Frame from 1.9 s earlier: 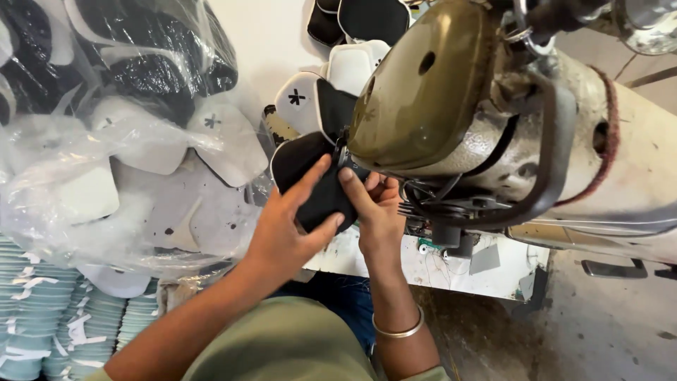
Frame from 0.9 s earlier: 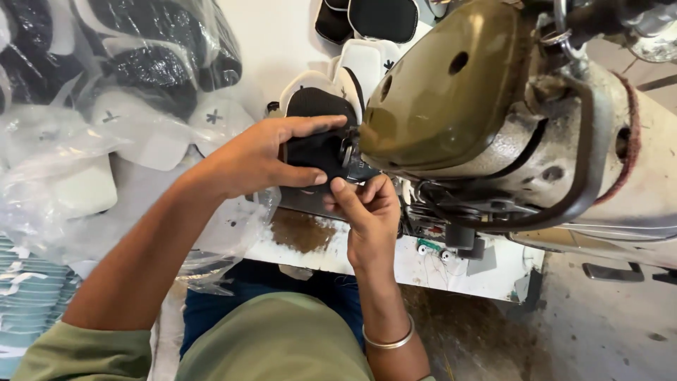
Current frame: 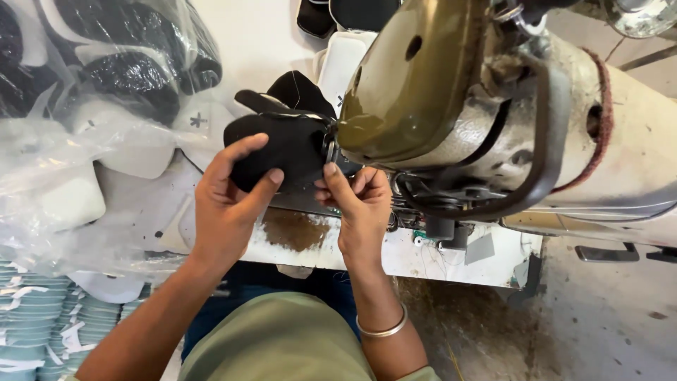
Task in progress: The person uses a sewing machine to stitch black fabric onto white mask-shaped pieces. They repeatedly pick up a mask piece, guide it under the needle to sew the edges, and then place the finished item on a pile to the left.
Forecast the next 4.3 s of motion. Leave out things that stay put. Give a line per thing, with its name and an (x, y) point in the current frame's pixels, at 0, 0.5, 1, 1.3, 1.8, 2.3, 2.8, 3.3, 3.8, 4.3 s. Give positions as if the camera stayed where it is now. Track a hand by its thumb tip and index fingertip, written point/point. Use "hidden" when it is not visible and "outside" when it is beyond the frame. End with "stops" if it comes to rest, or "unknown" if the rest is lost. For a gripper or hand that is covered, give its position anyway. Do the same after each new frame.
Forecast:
black and white fabric piece: (277, 150) (291, 162) (302, 125) (326, 106) (316, 104) stops
black and white fabric piece: (125, 138) (125, 138) (125, 138) (125, 138) (77, 137) (187, 237) (267, 283) (251, 256) stops
left hand: (277, 174)/(264, 143) (312, 204)/(307, 179) (324, 172)/(319, 136) (326, 155)/(331, 125) (142, 154)/(103, 131) (197, 257)/(193, 226) (265, 281)/(285, 249) (265, 273)/(280, 231) (259, 257)/(274, 224) (260, 263)/(267, 222)
right hand: (333, 169)/(357, 186) (337, 177)/(359, 195) (524, 232)/(548, 254) (532, 233)/(570, 255) (487, 230)/(533, 242) (277, 262)/(266, 243) (300, 248)/(297, 228) (310, 257)/(305, 266) (278, 290)/(295, 275) (287, 281)/(294, 283)

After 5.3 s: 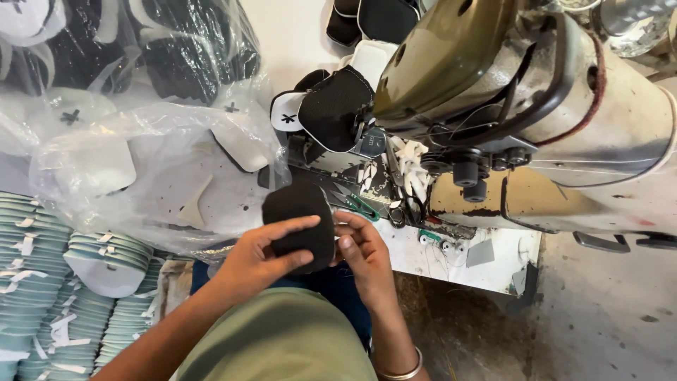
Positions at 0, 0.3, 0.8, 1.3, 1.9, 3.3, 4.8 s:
black and white fabric piece: (299, 228) (321, 219) (342, 156) (333, 133) (332, 113) (328, 131) (333, 106)
black and white fabric piece: (242, 130) (242, 130) (242, 130) (242, 130) (242, 130) (242, 130) (214, 146)
left hand: (306, 257)/(315, 221) (327, 257)/(338, 215) (356, 198)/(350, 147) (337, 178)/(345, 130) (336, 151)/(354, 107) (339, 171)/(337, 143) (230, 159)/(180, 119)
right hand: (337, 241)/(335, 221) (350, 224)/(344, 213) (367, 153)/(387, 163) (358, 164)/(376, 174) (355, 155)/(373, 172) (365, 153)/(381, 173) (362, 218)/(369, 207)

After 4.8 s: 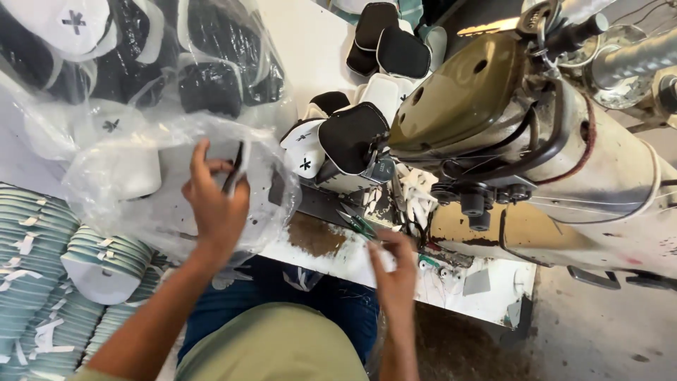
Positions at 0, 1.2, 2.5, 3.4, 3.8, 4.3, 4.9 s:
black and white fabric piece: (236, 169) (319, 244) (309, 243) (329, 250) (345, 221) (347, 185) (348, 168)
left hand: (251, 182)/(210, 144) (305, 256)/(322, 233) (300, 274)/(314, 245) (329, 288)/(342, 256) (358, 265)/(358, 221) (354, 226)/(352, 181) (347, 208)/(358, 166)
right hand: (372, 245)/(378, 234) (332, 264)/(329, 258) (325, 288)/(324, 276) (343, 284)/(354, 248) (364, 222)/(361, 217) (364, 202)/(382, 201) (361, 212)/(377, 216)

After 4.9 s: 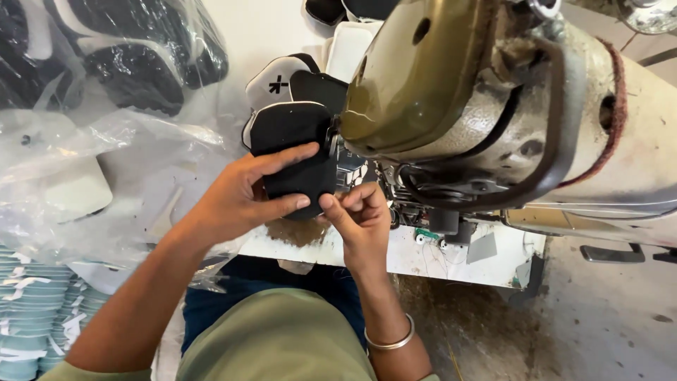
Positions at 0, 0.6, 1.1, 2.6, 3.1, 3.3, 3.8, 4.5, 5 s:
black and white fabric piece: (294, 157) (299, 115) (279, 126) (315, 104) stops
black and white fabric piece: (72, 187) (72, 187) (72, 187) (72, 187) (72, 187) (27, 174) (264, 227) (295, 222) (303, 220)
left hand: (304, 204)/(314, 148) (306, 156)/(323, 100) (274, 148)/(262, 116) (321, 149)/(334, 113) (144, 175)/(125, 162) (69, 176)/(24, 160) (212, 242)/(219, 221) (259, 256)/(267, 205) (284, 257)/(296, 228)
right hand: (329, 201)/(349, 202) (337, 165)/(360, 187) (333, 165)/(359, 183) (559, 244)/(585, 266) (530, 254)/(552, 264) (385, 227)/(398, 228) (290, 250)/(278, 233) (298, 274)/(321, 227) (317, 259)/(318, 246)

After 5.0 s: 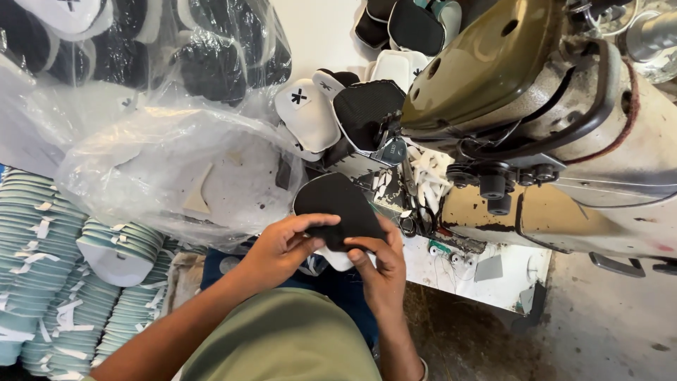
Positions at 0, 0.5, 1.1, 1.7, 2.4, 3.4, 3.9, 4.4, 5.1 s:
black and white fabric piece: (338, 217) (328, 224) (328, 224) (330, 230) (347, 190) (353, 122) (333, 121) (330, 136) (354, 135)
left hand: (322, 246)/(336, 221) (305, 242)/(322, 221) (322, 254)/(335, 230) (334, 265)/(341, 249) (362, 228)/(361, 174) (345, 161)/(370, 119) (351, 167)/(347, 125) (329, 167)/(321, 141) (355, 188)/(359, 162)
right hand: (351, 251)/(350, 242) (337, 278)/(336, 255) (335, 264)/(372, 228) (348, 272)/(358, 253) (373, 181)/(387, 183) (370, 173)/(388, 180) (379, 163)/(394, 181) (374, 160)/(392, 180) (376, 169)/(396, 180)

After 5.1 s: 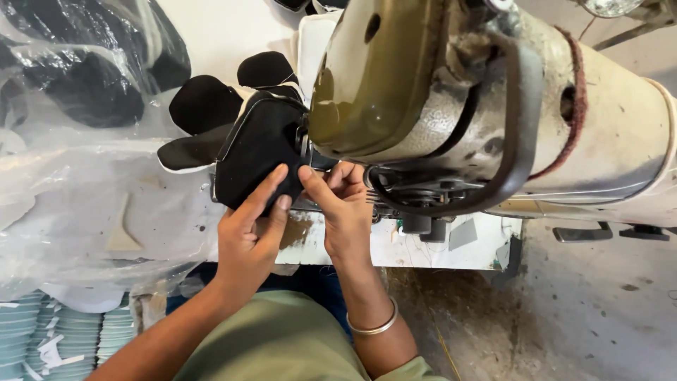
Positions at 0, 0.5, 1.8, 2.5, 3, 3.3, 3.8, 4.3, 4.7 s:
black and white fabric piece: (260, 151) (270, 125) (268, 95) stops
black and white fabric piece: hidden hidden hidden hidden hidden hidden (168, 159) (193, 167) (229, 231)
clear plastic bag of pieces: (93, 138) (93, 138) (93, 138) outside (38, 55) (83, 57) outside outside outside
left hand: (287, 203)/(285, 172) (298, 174)/(293, 139) (63, 237)/outside outside outside outside outside (79, 173)/(41, 126) (192, 257)/(191, 218)
right hand: (309, 174)/(336, 183) (351, 179)/(373, 178) (370, 87)/(373, 71) (137, 222)/(142, 193) (185, 191)/(200, 117) (202, 187)/(209, 124) (134, 199)/(180, 103) (196, 174)/(198, 149) (260, 221)/(261, 194)

